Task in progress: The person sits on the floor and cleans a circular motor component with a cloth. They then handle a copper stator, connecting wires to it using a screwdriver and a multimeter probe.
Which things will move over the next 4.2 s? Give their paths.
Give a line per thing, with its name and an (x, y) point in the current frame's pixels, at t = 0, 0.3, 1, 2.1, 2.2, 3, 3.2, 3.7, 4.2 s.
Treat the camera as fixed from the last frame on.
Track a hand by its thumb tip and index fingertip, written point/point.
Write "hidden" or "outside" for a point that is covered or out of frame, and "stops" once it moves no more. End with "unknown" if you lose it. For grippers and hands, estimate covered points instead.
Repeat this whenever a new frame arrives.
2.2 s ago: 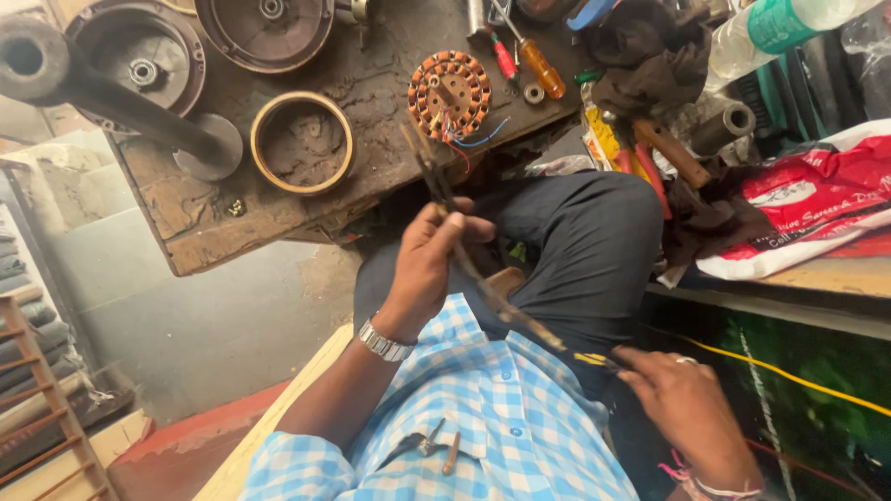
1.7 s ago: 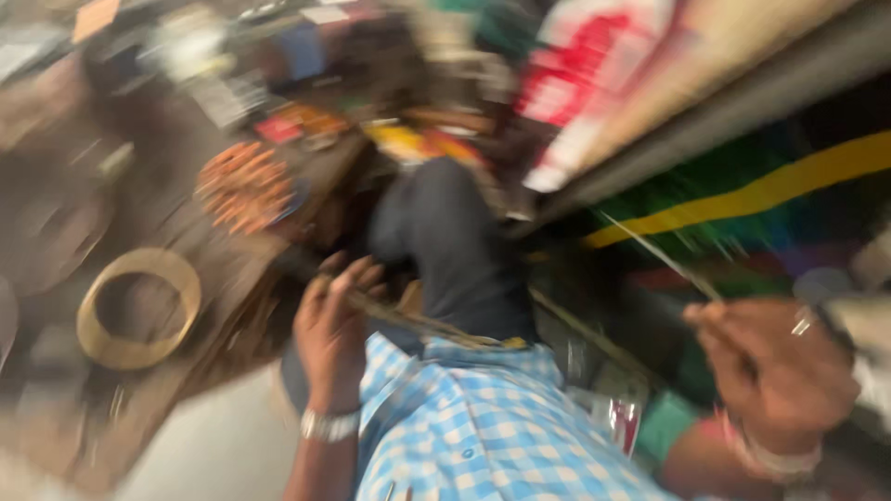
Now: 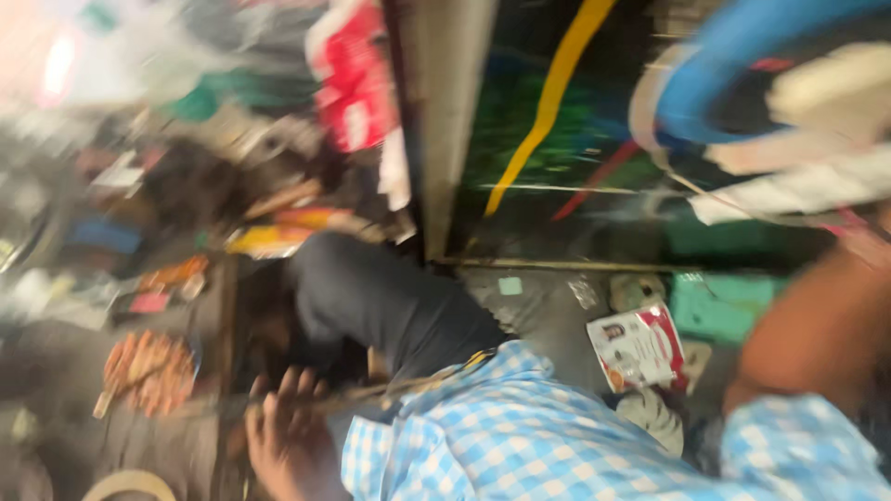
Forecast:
black test probe with lead: (259, 408) (266, 347) (267, 361) (291, 350) stops
black test probe with lead: (265, 404) (270, 341) (330, 202) (329, 238) (328, 241) (336, 252) stops
left hand: (269, 401)/(262, 378) (311, 353)/(303, 331) (283, 373)/(298, 355) (302, 362)/(317, 351) stops

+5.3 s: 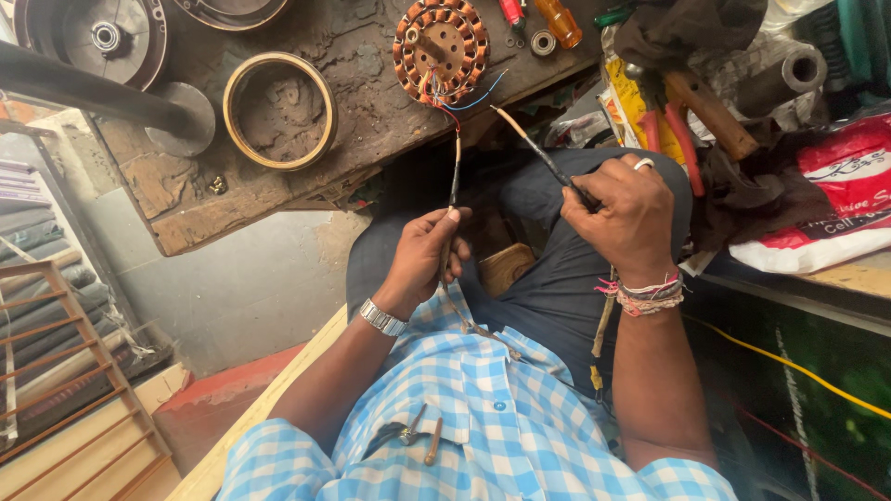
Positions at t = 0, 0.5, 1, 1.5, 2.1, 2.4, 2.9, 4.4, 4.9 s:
black test probe with lead: (454, 192) (469, 202) (468, 201) (453, 193) (455, 186) stops
black test probe with lead: (565, 181) (562, 199) (558, 208) (571, 184) (568, 182) (565, 171) (558, 173) (560, 178) (555, 187)
right hand: (567, 191)/(576, 186) (565, 209)/(574, 205) (564, 219)/(571, 214) (572, 198)/(579, 192) (568, 196)/(575, 190) (563, 185)/(572, 178) (558, 185)/(568, 176) (560, 189)/(570, 186) (557, 197)/(567, 195)

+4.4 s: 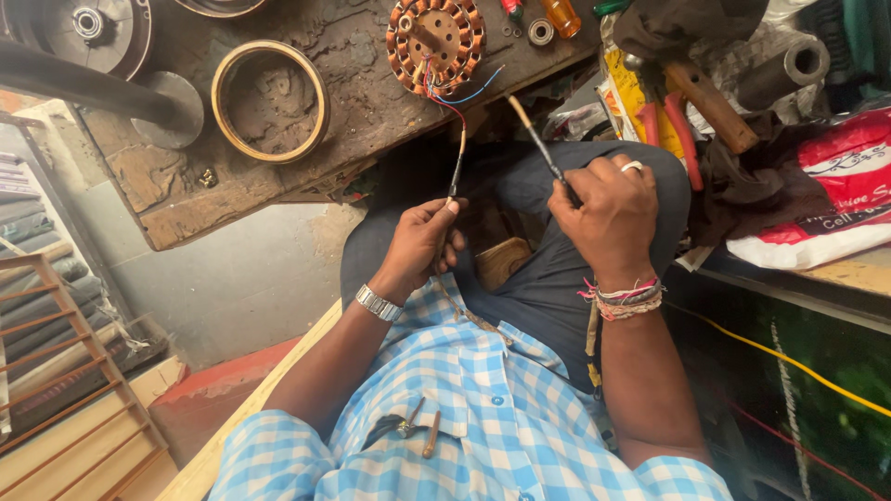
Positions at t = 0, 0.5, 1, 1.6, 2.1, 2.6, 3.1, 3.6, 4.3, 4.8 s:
right hand: (557, 183)/(567, 181) (554, 192)/(564, 190) (555, 192)/(565, 189) (554, 192)/(564, 183) (553, 192)/(563, 188) (551, 198)/(559, 190) (551, 198)/(560, 192) (552, 199)/(561, 193) (554, 184)/(564, 180) (540, 185)/(548, 181)

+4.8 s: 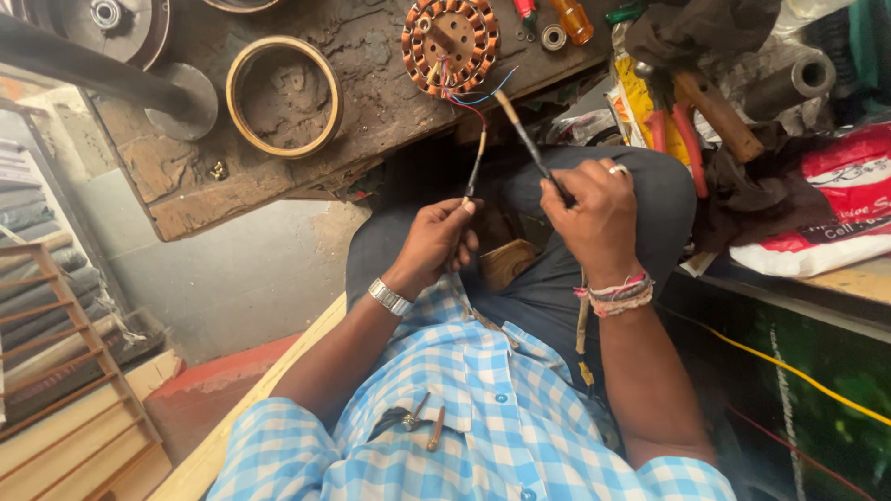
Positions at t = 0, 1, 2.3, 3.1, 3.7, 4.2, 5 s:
black test probe with lead: (472, 184) (535, 151) (619, 296) hidden hidden hidden hidden
black test probe with lead: (546, 171) (539, 166) (632, 299) hidden hidden hidden hidden
left hand: (469, 207)/(482, 207) (555, 191)/(557, 203) (639, 332)/(640, 340) (403, 153)/(394, 131) (418, 95)/(412, 81) (407, 52)/(411, 39) (413, 44)/(422, 43)
right hand: (545, 184)/(553, 181) outside unknown

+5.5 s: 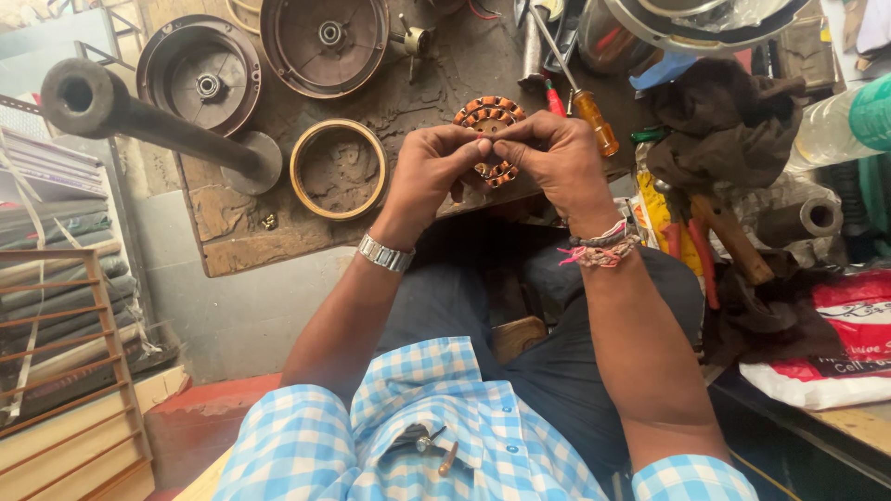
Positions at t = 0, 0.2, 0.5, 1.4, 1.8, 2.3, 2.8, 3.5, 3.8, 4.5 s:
left hand: (484, 143)/(490, 148) (489, 152)/(497, 156) (487, 154)/(496, 154) (484, 151)/(483, 140) (477, 144)/(477, 147) (476, 151)/(476, 147) (477, 159)/(478, 151) (473, 162)/(478, 152) (474, 163)/(483, 145) (476, 170)/(484, 154)
right hand: (498, 147)/(498, 138) (500, 150)/(497, 142) (500, 151)/(499, 141) (500, 141)/(499, 138) (491, 143)/(492, 116) (491, 150)/(487, 136) (480, 163)/(489, 158) (488, 165)/(488, 153) (488, 168)/(491, 157) (492, 175)/(493, 162)

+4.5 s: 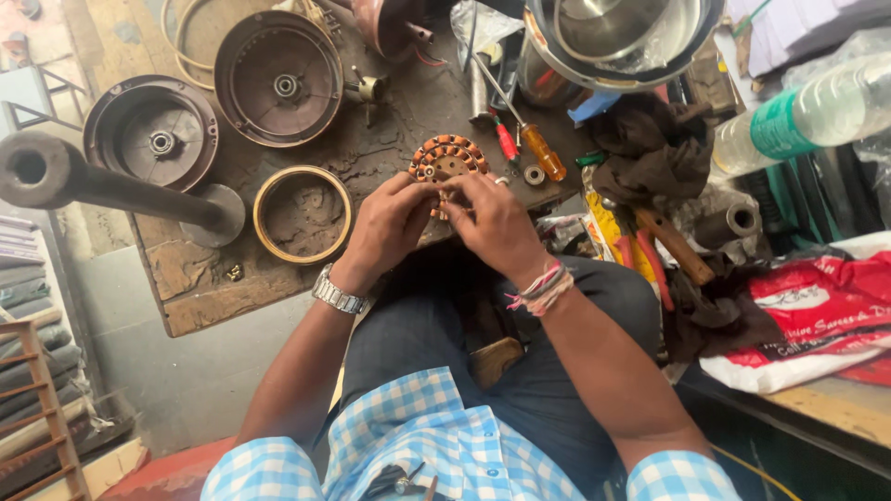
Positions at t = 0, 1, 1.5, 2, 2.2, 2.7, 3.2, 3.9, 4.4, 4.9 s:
left hand: (432, 203)/(438, 188) (438, 201)/(443, 191) (428, 187)/(442, 159) (437, 154)/(428, 139) (437, 143)/(425, 134) (433, 165)/(422, 165) (439, 183)/(440, 180) (439, 185)/(438, 183) (439, 184)/(420, 165) (417, 173)/(432, 191)
right hand: (448, 206)/(448, 193) (457, 201)/(449, 174) (461, 167)/(451, 161) (472, 152)/(488, 142) (461, 172)/(468, 162) (458, 189)/(462, 181) (450, 200)/(453, 185) (453, 187)/(452, 182) (457, 178)/(469, 181) (450, 186)/(459, 184)

